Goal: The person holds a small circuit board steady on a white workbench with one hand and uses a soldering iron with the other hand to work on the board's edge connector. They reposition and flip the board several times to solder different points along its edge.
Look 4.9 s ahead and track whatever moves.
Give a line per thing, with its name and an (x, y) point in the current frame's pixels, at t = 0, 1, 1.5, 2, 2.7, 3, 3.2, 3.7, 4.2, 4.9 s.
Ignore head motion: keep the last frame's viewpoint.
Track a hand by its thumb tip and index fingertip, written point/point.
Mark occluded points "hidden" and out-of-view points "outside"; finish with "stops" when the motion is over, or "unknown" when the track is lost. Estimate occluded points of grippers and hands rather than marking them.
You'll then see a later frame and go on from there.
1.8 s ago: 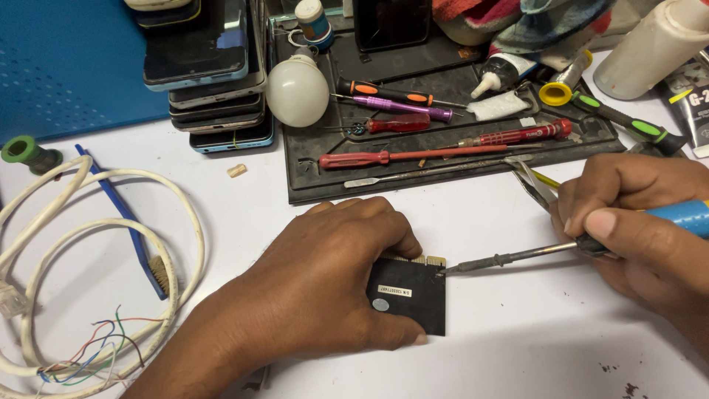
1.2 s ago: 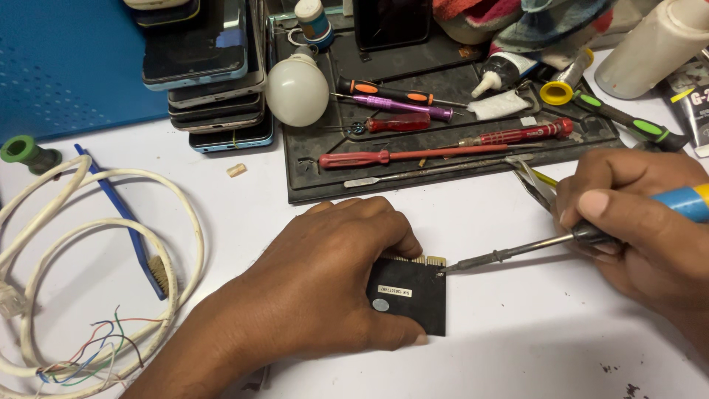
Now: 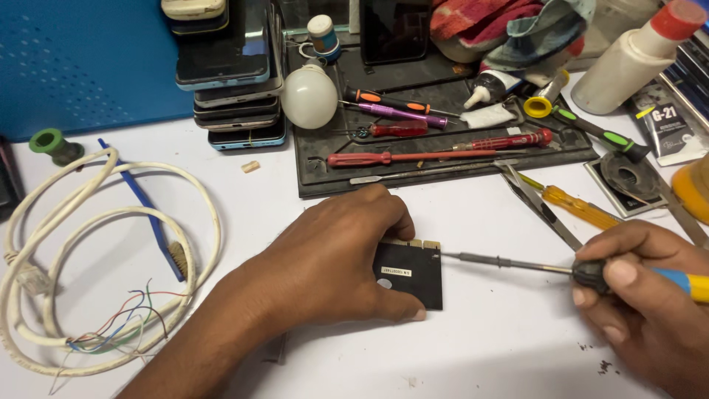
blue and yellow soldering iron: (587, 274) (579, 269) (578, 268) (578, 267) (581, 264) (580, 263) (584, 261) (617, 245) (671, 197) (652, 203)
right hand: (614, 273)/(595, 265) (603, 258)/(579, 259) (605, 249)/(584, 258) (604, 248)/(580, 256) (610, 245)/(581, 251) (607, 243)/(579, 249) (616, 239)/(584, 249) (656, 217)/(611, 235) (699, 172)/(659, 198) (662, 182)/(635, 202)

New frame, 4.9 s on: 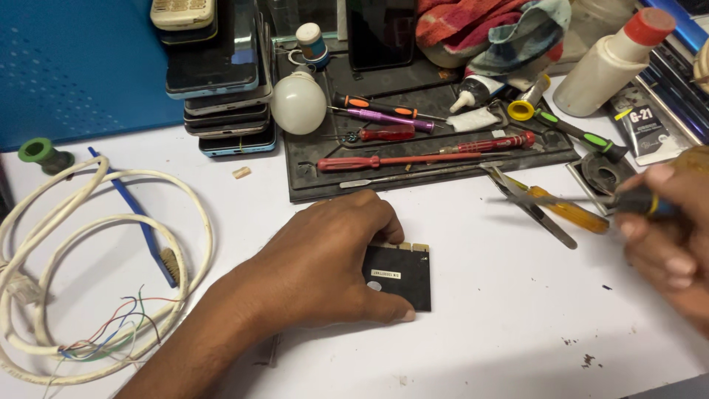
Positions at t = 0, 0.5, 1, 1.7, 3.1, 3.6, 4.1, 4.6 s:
blue and yellow soldering iron: (631, 202) (567, 267) (567, 268) (567, 275) (566, 268) (564, 250) stops
right hand: (640, 182)/(616, 201) (594, 248)/(570, 253) (593, 253)/(578, 259) (586, 268)/(582, 269) (584, 265)/(582, 263) (587, 253)/(575, 239) (587, 252)/(584, 254) (581, 245)/(576, 248)

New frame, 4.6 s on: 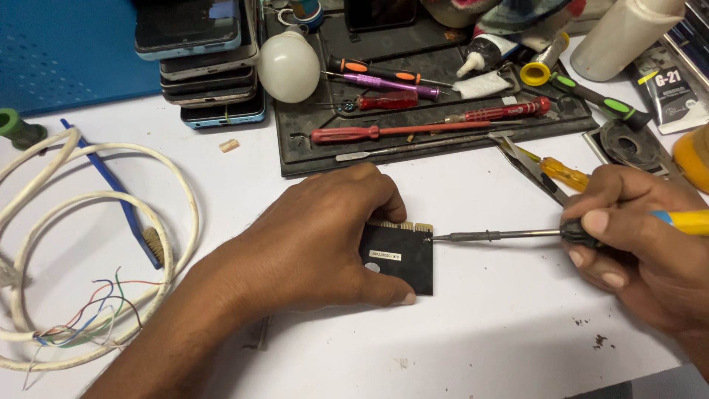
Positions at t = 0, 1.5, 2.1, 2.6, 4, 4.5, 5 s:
small black circuit board: (394, 257) (394, 259) (406, 277) (411, 283) (412, 270) stops
blue and yellow soldering iron: (576, 232) (519, 146) (590, 218) (603, 264) (607, 276) (605, 273) (621, 271)
left hand: (396, 301)/(384, 228) (392, 303)/(383, 229) (400, 324)/(413, 252) (408, 327)/(428, 259) (415, 312)/(417, 240) stops
right hand: (593, 221)/(587, 224) (526, 136)/(522, 137) (599, 205)/(599, 193) (624, 248)/(619, 250) (629, 261)/(629, 274) (626, 255)/(622, 268) (619, 291)/(616, 251)

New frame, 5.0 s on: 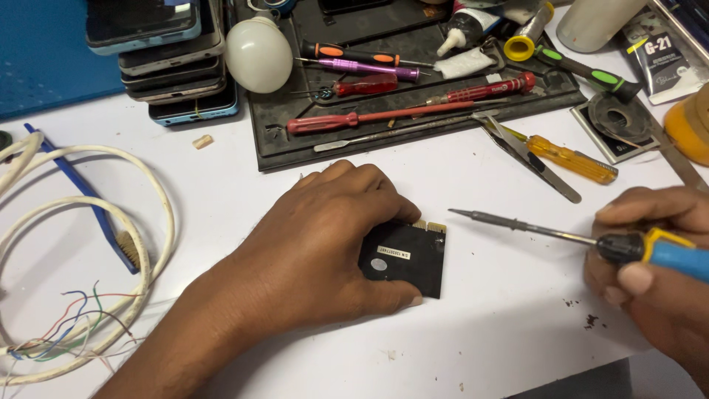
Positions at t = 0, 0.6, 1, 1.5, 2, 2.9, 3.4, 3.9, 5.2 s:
small black circuit board: (401, 257) (400, 255) (391, 241) (388, 235) (388, 235) (386, 234) (389, 239) stops
blue and yellow soldering iron: (616, 246) (606, 302) (586, 282) (562, 301) (554, 310) (547, 308) (542, 294) (598, 267) (581, 240)
left hand: (403, 297)/(403, 225) (402, 296)/(403, 225) (399, 282)/(395, 208) (398, 276)/(387, 202) (395, 275)/(386, 204) (396, 277)/(386, 205) stops
right hand: (615, 267)/(611, 226) (600, 324)/(609, 284) (583, 300)/(582, 257) (559, 324)/(565, 292) (564, 323)/(566, 304) (544, 338)/(555, 307) (538, 321)/(555, 289) (597, 281)/(598, 243) (605, 240)/(594, 222)

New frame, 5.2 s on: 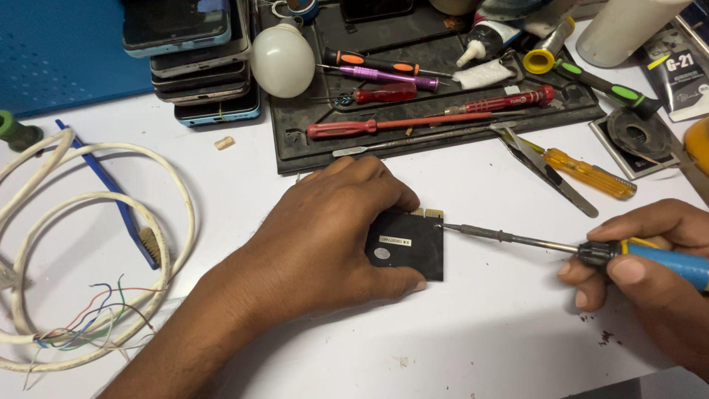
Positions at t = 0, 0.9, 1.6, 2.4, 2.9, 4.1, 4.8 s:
blue and yellow soldering iron: (596, 254) (598, 252) (607, 248) (595, 255) (593, 255) (594, 256) (609, 234)
right hand: (622, 255)/(610, 237) (621, 255)/(613, 236) (639, 252)/(625, 233) (622, 258)/(612, 242) (621, 260)/(608, 240) (621, 262)/(612, 243) (650, 227)/(622, 211)

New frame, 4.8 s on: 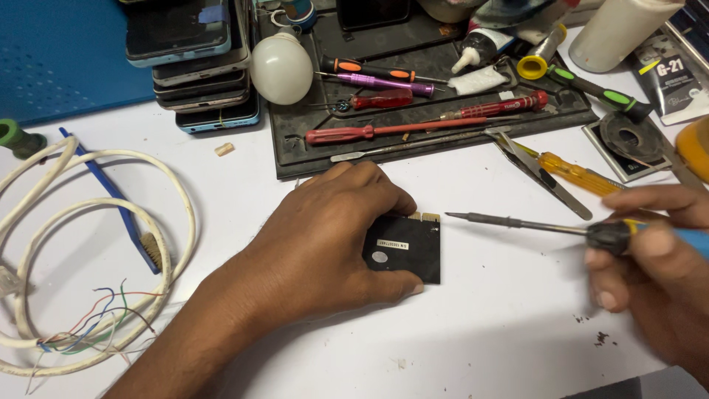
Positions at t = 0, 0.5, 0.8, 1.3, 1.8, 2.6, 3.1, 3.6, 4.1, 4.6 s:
blue and yellow soldering iron: (605, 236) (596, 242) (597, 252) (593, 250) (592, 249) (595, 256) (589, 262) (593, 262) (593, 256) (594, 254)
right hand: (645, 229)/(618, 213) (617, 262)/(605, 233) (620, 264)/(604, 247) (613, 256)/(598, 247) (621, 249)/(602, 244) (616, 272)/(606, 246) (612, 279)/(598, 252) (615, 277)/(603, 253) (620, 262)/(607, 248) (619, 251)/(602, 245)

